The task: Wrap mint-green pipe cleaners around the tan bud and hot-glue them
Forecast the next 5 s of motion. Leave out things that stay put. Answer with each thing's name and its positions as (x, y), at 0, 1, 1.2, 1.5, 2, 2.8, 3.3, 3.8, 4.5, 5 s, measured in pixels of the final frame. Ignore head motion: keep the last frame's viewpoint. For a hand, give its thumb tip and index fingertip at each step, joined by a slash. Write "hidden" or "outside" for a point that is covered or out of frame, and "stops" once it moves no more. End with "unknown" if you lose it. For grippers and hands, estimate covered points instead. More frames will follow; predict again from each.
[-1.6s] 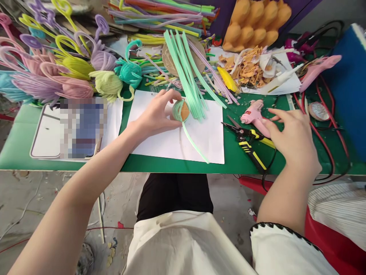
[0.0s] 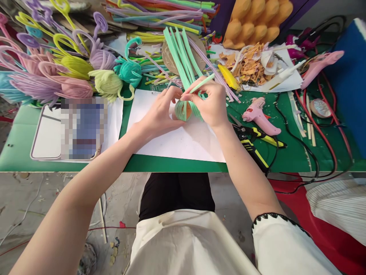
tan bud wrapped with mint-green pipe cleaner: (182, 110) (186, 111) (185, 111) (185, 111) (184, 111) (189, 110) (189, 112) (189, 113) (189, 115) (188, 116)
left hand: (188, 122)/(186, 98) (186, 122)/(189, 110) (186, 122)/(188, 110) (187, 123)/(188, 110) (186, 122)/(187, 111) (185, 123)/(186, 117) (186, 122)/(189, 113) (186, 121)/(190, 114) stops
right hand: (180, 91)/(181, 98) (182, 88)/(184, 93) (181, 88)/(185, 94) (179, 90)/(186, 95) (181, 90)/(189, 93) (187, 86)/(191, 91) (192, 82)/(192, 94) (191, 84)/(193, 95) (187, 91)/(192, 97) (186, 92)/(191, 96)

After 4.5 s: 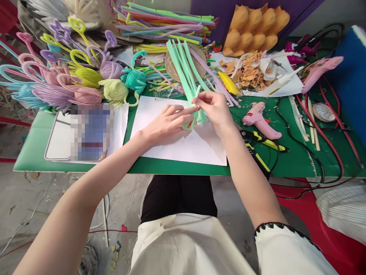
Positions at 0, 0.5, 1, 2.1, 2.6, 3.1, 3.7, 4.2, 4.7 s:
left hand: (186, 126)/(193, 120) (187, 129)/(193, 119) (186, 130)/(190, 111) (187, 130)/(191, 111) (190, 129)/(191, 110) (190, 129)/(192, 111) (189, 132)/(193, 114) (186, 125)/(191, 117) (185, 126)/(188, 117)
right hand: (187, 97)/(193, 102) (187, 98)/(192, 102) (198, 112)/(197, 115) (194, 120)/(190, 121) (193, 120)/(189, 122) (192, 120)/(188, 125) (194, 120)/(190, 124) (193, 119)/(189, 123) (197, 118)/(195, 120)

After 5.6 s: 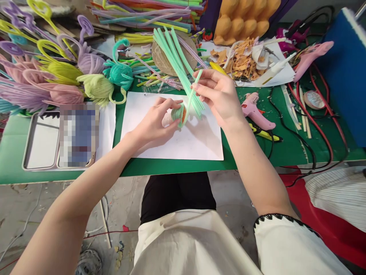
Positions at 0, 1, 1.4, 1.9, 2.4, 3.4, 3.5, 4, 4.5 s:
left hand: (177, 122)/(179, 114) (179, 120)/(183, 118) (179, 119)/(185, 119) (178, 119)/(182, 119) (179, 120)/(182, 119) (178, 120)/(180, 118) (178, 120)/(180, 116) (176, 121)/(179, 108) (176, 121)/(179, 106)
right hand: (189, 82)/(192, 80) (180, 66)/(184, 76) (178, 67)/(183, 77) (184, 77)/(189, 82) (176, 87)/(184, 89) (172, 98)/(173, 99) (173, 99)/(173, 99) (177, 95)/(175, 92) (185, 111)/(181, 114)

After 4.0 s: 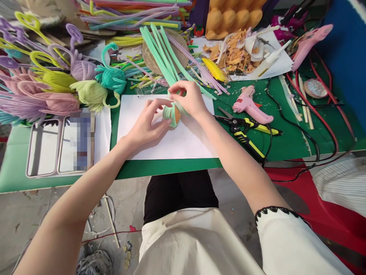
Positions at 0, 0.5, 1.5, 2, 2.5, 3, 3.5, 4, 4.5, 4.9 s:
right hand: (171, 95)/(168, 92) (178, 111)/(174, 113) (174, 109)/(173, 117) (174, 113)/(174, 118) (174, 114)/(175, 118) (176, 115)/(174, 119) (181, 121)/(179, 125) stops

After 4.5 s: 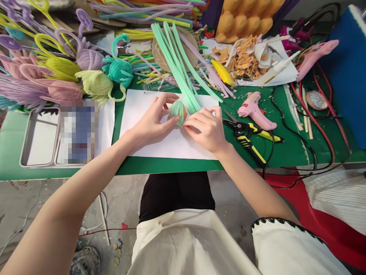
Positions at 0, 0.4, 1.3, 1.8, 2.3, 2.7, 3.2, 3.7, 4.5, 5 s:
right hand: (185, 122)/(185, 127) (185, 121)/(184, 127) (186, 117)/(181, 116) (184, 117)/(181, 114) (185, 117)/(182, 113) (184, 118)/(181, 112) (185, 118)/(182, 112) (184, 118)/(181, 112) (185, 114)/(181, 118) (184, 115)/(180, 119)

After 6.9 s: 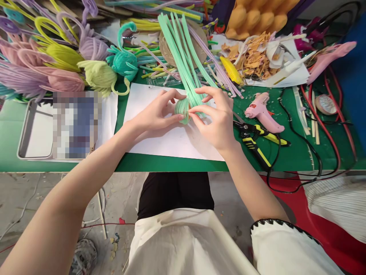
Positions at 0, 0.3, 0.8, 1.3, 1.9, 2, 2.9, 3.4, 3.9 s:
tan bud wrapped with mint-green pipe cleaner: (182, 109) (183, 109) (182, 109) (181, 110) (182, 111) (181, 111) (185, 120) (186, 120) (188, 120)
left hand: (185, 119)/(185, 102) (186, 121)/(186, 104) (186, 121)/(185, 103) (184, 120)/(183, 104) (183, 120)/(184, 103) (183, 120)/(183, 103) (184, 128)/(190, 113) (185, 130)/(191, 116) (193, 133)/(198, 119)
right hand: (192, 112)/(187, 112) (192, 112)/(189, 116) (191, 112)/(188, 116) (192, 108)/(185, 112) (192, 104)/(185, 107) (193, 103)/(186, 106) (193, 110)/(193, 111) (187, 118)/(193, 105) (190, 115)/(201, 101)

